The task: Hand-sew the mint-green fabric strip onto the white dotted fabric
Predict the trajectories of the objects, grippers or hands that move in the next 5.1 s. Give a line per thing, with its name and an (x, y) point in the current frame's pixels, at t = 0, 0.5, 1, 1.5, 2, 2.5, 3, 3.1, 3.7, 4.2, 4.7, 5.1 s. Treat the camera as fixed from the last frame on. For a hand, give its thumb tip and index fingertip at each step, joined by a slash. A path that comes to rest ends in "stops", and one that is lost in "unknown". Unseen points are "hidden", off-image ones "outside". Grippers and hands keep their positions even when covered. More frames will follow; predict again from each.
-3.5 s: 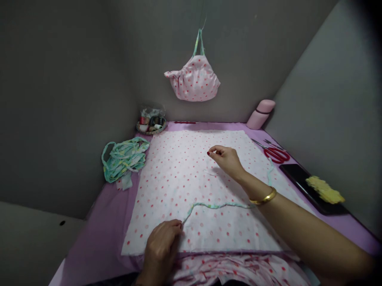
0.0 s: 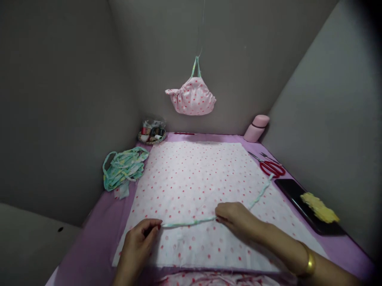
mint-green fabric strip: (214, 218) (222, 211) (230, 210) (229, 210) (230, 210) (230, 211) (230, 212) (230, 213) (231, 213) (231, 214) (229, 213) (237, 214)
sewing needle with white thread: (215, 214) (222, 201) (185, 226) (179, 238) (179, 238) (179, 237) (177, 237) (176, 236) (174, 229) (186, 195) (189, 205) (191, 213)
left hand: (160, 226)/(164, 225) (172, 239)/(176, 231) (172, 240)/(172, 227) (172, 242)/(172, 228) (172, 241)/(172, 230) (173, 243)/(173, 234) (173, 243)/(174, 235) (172, 243)/(172, 233) (172, 243)/(175, 236) (173, 245)/(178, 239) (172, 244)/(175, 236) (172, 244)/(175, 238)
right hand: (219, 217)/(222, 220) (223, 207)/(220, 210) (188, 226)/(185, 230) (184, 243)/(176, 242) (184, 242)/(175, 239) (185, 241)/(180, 242) (181, 241)/(178, 241) (181, 243)/(180, 243) (185, 227)/(182, 230) (193, 193)/(191, 198) unknown

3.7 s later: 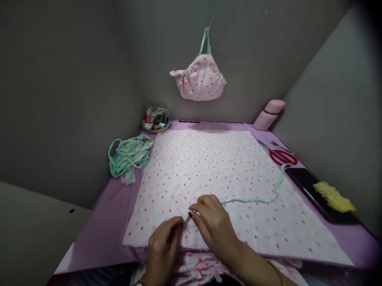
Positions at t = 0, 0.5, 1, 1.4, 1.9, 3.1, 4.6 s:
sewing needle with white thread: (181, 214) (193, 182) (195, 192) (198, 199) (224, 149) (192, 211) (197, 196)
right hand: (192, 213)/(188, 215) (200, 179)/(198, 185) unknown

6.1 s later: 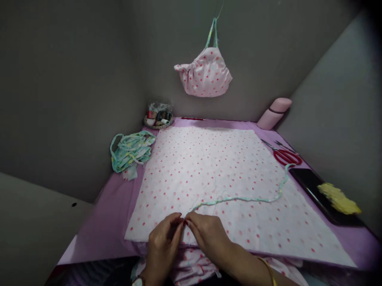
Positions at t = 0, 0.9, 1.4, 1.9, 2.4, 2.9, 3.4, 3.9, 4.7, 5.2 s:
mint-green fabric strip: (240, 198) (241, 200) (237, 201) (242, 200) (241, 201) (257, 201) (240, 201) (238, 200) (240, 199) (242, 204)
sewing needle with white thread: (184, 218) (187, 186) (204, 170) (192, 197) (186, 201) (196, 196) (214, 148) (231, 132) (197, 203) (200, 204)
right hand: (189, 221)/(186, 224) (192, 178)/(192, 182) (209, 166)/(213, 165) (193, 200)/(189, 201) (188, 202)/(185, 206) (196, 201)/(198, 196) (213, 148)/(216, 152) (231, 130)/(236, 134) (200, 208)/(199, 207) (202, 205)/(201, 205)

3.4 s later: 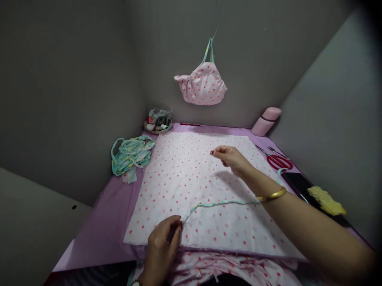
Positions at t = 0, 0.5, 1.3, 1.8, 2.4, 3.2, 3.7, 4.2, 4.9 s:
sewing needle with white thread: (211, 153) (227, 137) (195, 206) (198, 207) (182, 222) (181, 221) (179, 219) stops
left hand: (179, 227)/(180, 220) (178, 227)/(179, 219) (178, 226)/(178, 218) (177, 224)/(175, 214) (175, 224)/(173, 214) (176, 224)/(174, 214) (176, 223)/(175, 218) stops
right hand: (210, 152)/(213, 156) (227, 136)/(231, 139) (198, 210)/(197, 210) (200, 208)/(198, 207) (187, 225)/(183, 230) (186, 225)/(181, 227) (185, 224)/(181, 227) (183, 222)/(181, 226) (185, 217)/(179, 215)

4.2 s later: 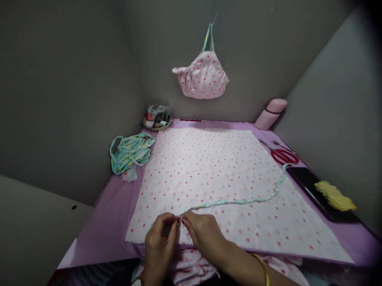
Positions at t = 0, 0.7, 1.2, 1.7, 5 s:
mint-green fabric strip: (239, 202) (238, 203) (230, 204) (236, 202) hidden
sewing needle with white thread: (180, 217) (179, 216) (191, 166) hidden (205, 160)
right hand: (185, 220)/(183, 224) (187, 216)/(180, 213) (196, 157)/(194, 159) unknown

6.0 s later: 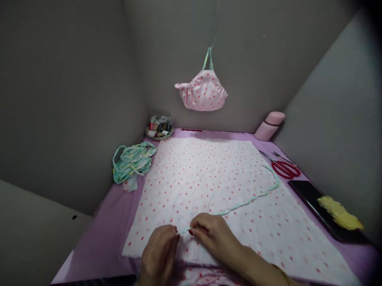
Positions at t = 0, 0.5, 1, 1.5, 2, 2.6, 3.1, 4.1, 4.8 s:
mint-green fabric strip: (242, 205) (242, 204) (242, 204) (242, 203) (231, 209) (242, 204) stops
left hand: (172, 238)/(176, 232) (188, 233)/(186, 244) (188, 231)/(186, 239) (189, 233)/(188, 242) (186, 227)/(184, 236) (187, 231)/(188, 242) (187, 234)/(186, 240) (184, 237)/(185, 242) (186, 235)/(187, 242)
right hand: (193, 229)/(191, 233) (195, 230)/(192, 237) (197, 232)/(193, 231) (196, 229)/(194, 234) (227, 192)/(225, 192) (183, 226)/(184, 232) (188, 216)/(187, 219) (192, 219)/(194, 225) (189, 222)/(190, 229)

